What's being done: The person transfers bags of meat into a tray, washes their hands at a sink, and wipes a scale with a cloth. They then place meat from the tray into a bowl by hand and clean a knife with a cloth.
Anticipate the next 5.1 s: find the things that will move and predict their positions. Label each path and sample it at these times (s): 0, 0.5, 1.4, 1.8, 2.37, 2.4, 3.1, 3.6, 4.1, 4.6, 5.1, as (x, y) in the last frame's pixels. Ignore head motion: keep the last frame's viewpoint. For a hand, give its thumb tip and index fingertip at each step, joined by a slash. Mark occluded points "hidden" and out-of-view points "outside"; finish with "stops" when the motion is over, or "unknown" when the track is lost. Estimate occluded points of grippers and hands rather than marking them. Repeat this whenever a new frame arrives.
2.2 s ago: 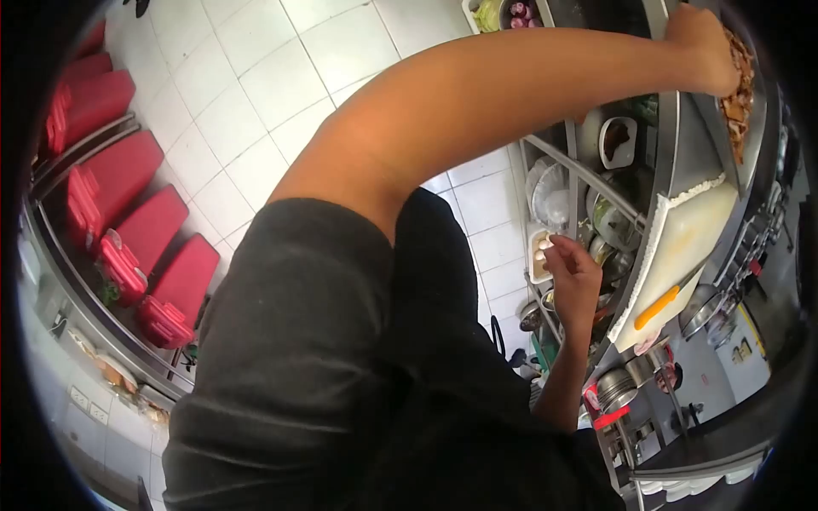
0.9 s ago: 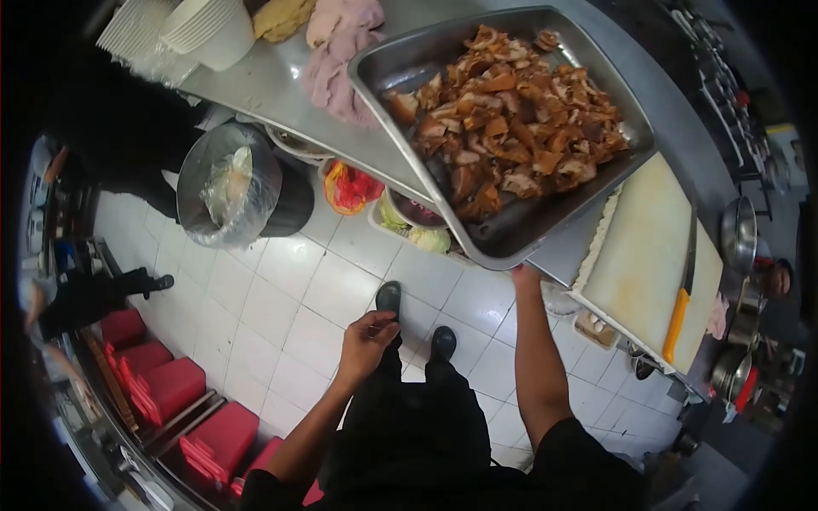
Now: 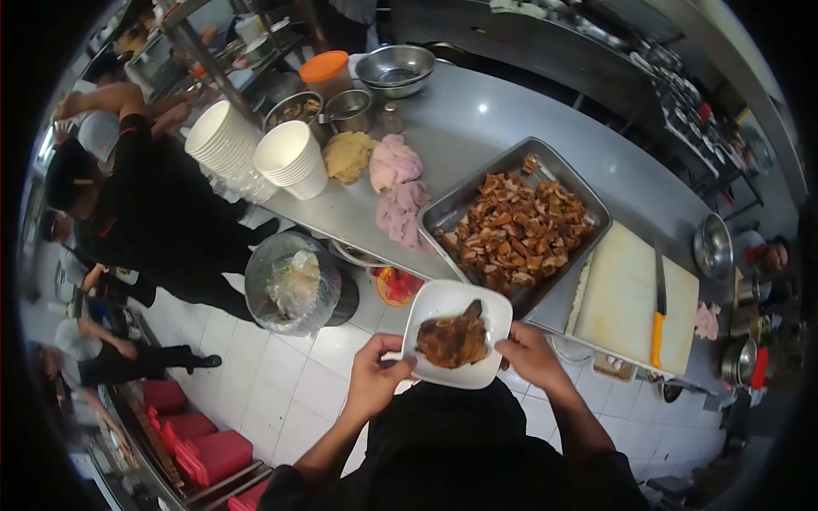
white square bowl: (456, 335) (399, 261) (351, 209) (366, 202) (370, 190) (371, 189) (389, 182) (408, 173) (432, 166) (475, 181) (430, 181)
left hand: (413, 355)/(409, 343) (358, 292)/(355, 284) (314, 229)/(315, 222) (326, 217)/(329, 209) (330, 211)/(333, 204) (330, 211)/(334, 204) (345, 197)/(347, 191) (361, 187)/(363, 179) (393, 175)/(396, 171) (440, 185)/(439, 182) (393, 193)/(395, 188)
right hand: (497, 340)/(492, 338) (522, 179)/(523, 176) (365, 115)/(368, 111) (449, 135)/(450, 128) (524, 156)/(532, 148) (525, 157)/(533, 149) (487, 194)/(511, 169) (500, 181)/(515, 177) (537, 167)/(541, 161) (501, 165)/(508, 143) (500, 198)/(516, 168)

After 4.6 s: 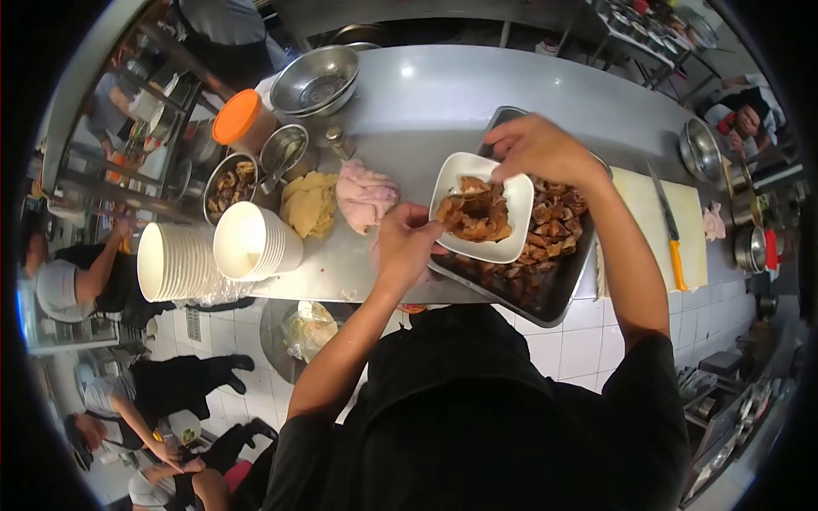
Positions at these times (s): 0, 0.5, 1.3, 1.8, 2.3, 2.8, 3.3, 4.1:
white square bowl: (482, 208) (437, 233) (464, 216) (490, 208) (461, 230) (438, 239) (506, 264) (562, 369)
left hand: (438, 219)/(434, 213) (393, 253)/(391, 244) (421, 231)/(418, 225) (448, 220)/(445, 213) (416, 249)/(416, 239) (392, 259)/(393, 250) (456, 272)/(458, 261) (542, 365)/(541, 359)
right hand: (501, 176)/(494, 139) (492, 189)/(495, 146) (531, 145)/(527, 134) (514, 181)/(499, 158) (508, 142)/(505, 136) (506, 150)/(506, 143) (551, 242)/(549, 233) (638, 407)/(638, 402)

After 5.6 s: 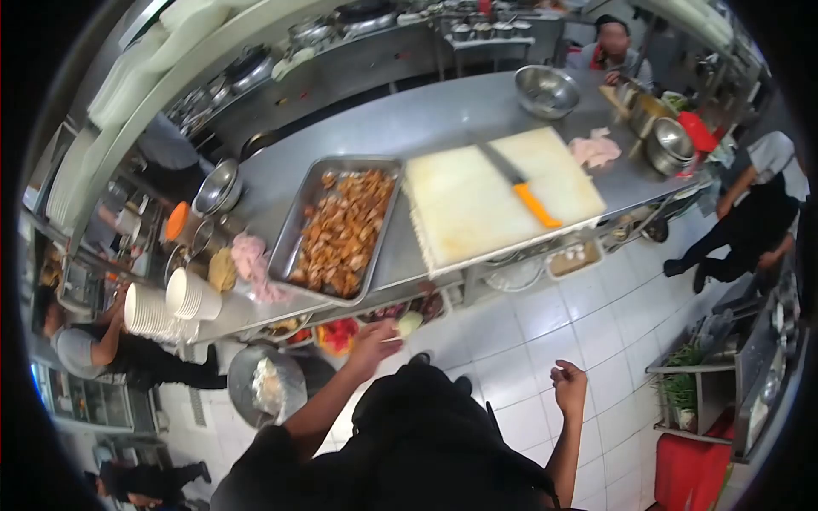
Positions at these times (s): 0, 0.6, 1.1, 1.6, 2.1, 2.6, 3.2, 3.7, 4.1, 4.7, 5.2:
left hand: (385, 319)/(392, 322) (403, 297)/(410, 301) (573, 251)/(571, 250) (638, 227)/(635, 227) (683, 180)/(682, 177) (738, 202)/(738, 199) (760, 196)/(759, 196) (748, 204)/(746, 202) (699, 207)/(696, 207) (742, 180)/(741, 181) (747, 185)/(745, 185)
right hand: (553, 367)/(555, 359) (600, 281)/(601, 274) (676, 267)/(674, 262) (698, 194)/(695, 191) (736, 209)/(734, 209) (751, 258)/(749, 259) (768, 251)/(767, 254) (777, 261)/(777, 267) (792, 238)/(792, 243) (799, 258)/(800, 267) (795, 289)/(794, 294)

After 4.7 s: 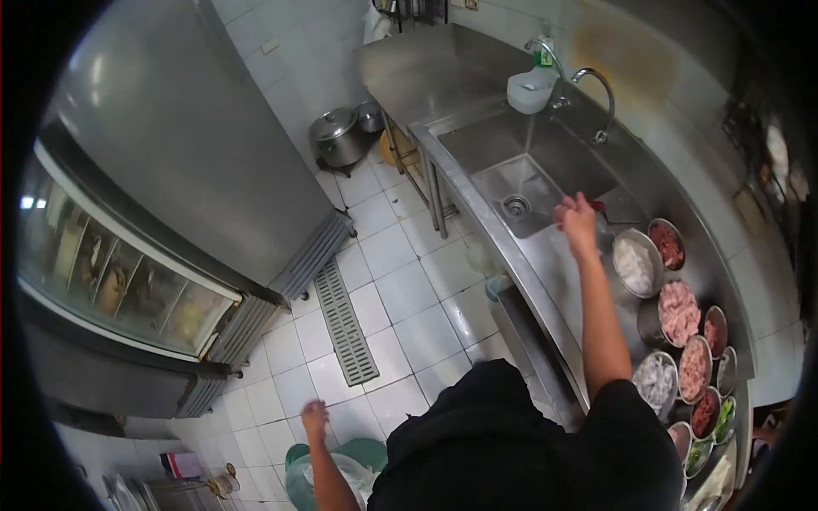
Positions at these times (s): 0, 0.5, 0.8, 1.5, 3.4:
left hand: (320, 401)/(323, 401) (331, 392)/(330, 393) (335, 378)/(331, 379) (335, 342)/(325, 345) outside
right hand: (562, 203)/(577, 189) (563, 154)/(569, 157) (544, 145)/(540, 146) (573, 142)/(577, 137) (397, 471)/(399, 467)

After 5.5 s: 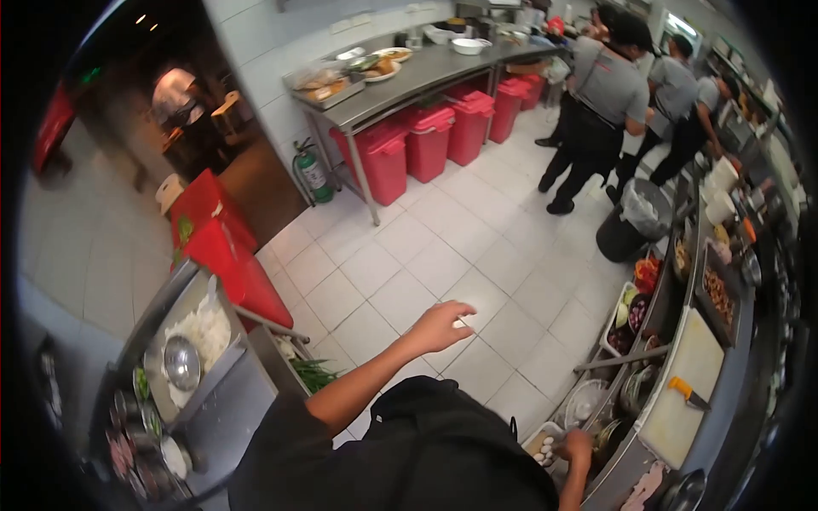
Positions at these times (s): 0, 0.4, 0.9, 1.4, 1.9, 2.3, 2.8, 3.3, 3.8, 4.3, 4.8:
left hand: (471, 326)/(471, 309) (616, 279)/(618, 268) (644, 238)/(643, 232) (685, 218)/(688, 218) (704, 216)/(707, 215) (709, 230)/(709, 231) (705, 260)/(703, 264) (719, 266)/(718, 265) (710, 245)/(712, 249) (686, 225)/(685, 228) (677, 224)/(675, 226)
right hand: (561, 433)/(568, 433) (543, 437)/(542, 443) (598, 373)/(595, 380) (602, 356)/(599, 363) (604, 355)/(602, 361) (637, 326)/(632, 327) (701, 296)/(697, 303) (717, 302)/(716, 301) (716, 319)/(718, 320) (667, 401)/(664, 418) (688, 387)/(687, 396)

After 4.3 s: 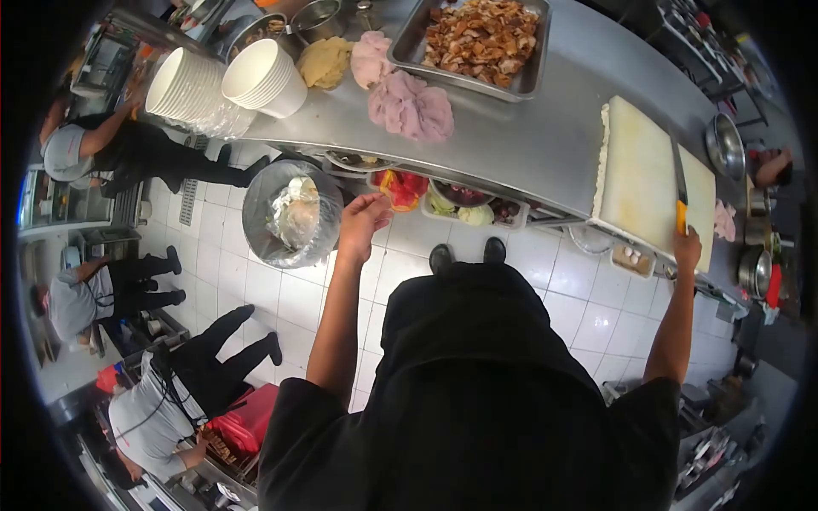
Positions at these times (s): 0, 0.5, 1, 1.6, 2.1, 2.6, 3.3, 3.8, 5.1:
orange-handled knife: (680, 192) (681, 193) (680, 205) (632, 254) (546, 170) (358, 133) (461, 215) (528, 248) (377, 122)
mauve-pink cloth: (410, 107) (410, 107) (410, 107) (415, 106) (390, 144) (397, 167) (412, 132) (343, 104) (403, 136)
left hand: (384, 196)/(384, 193) (393, 225)/(392, 222) (434, 227)/(425, 218) (418, 116)/(416, 101) (365, 119)/(380, 121) (405, 152)/(386, 158) (420, 114)/(398, 119) (351, 81)/(336, 85) (412, 152)/(417, 149)
right hand: (676, 226)/(686, 222) (685, 215)/(687, 208) (671, 224)/(670, 235) (589, 311)/(593, 300) (517, 243)/(522, 246) (417, 228)/(431, 215) (475, 289)/(492, 267) (533, 331)/(550, 327) (410, 211)/(435, 209)

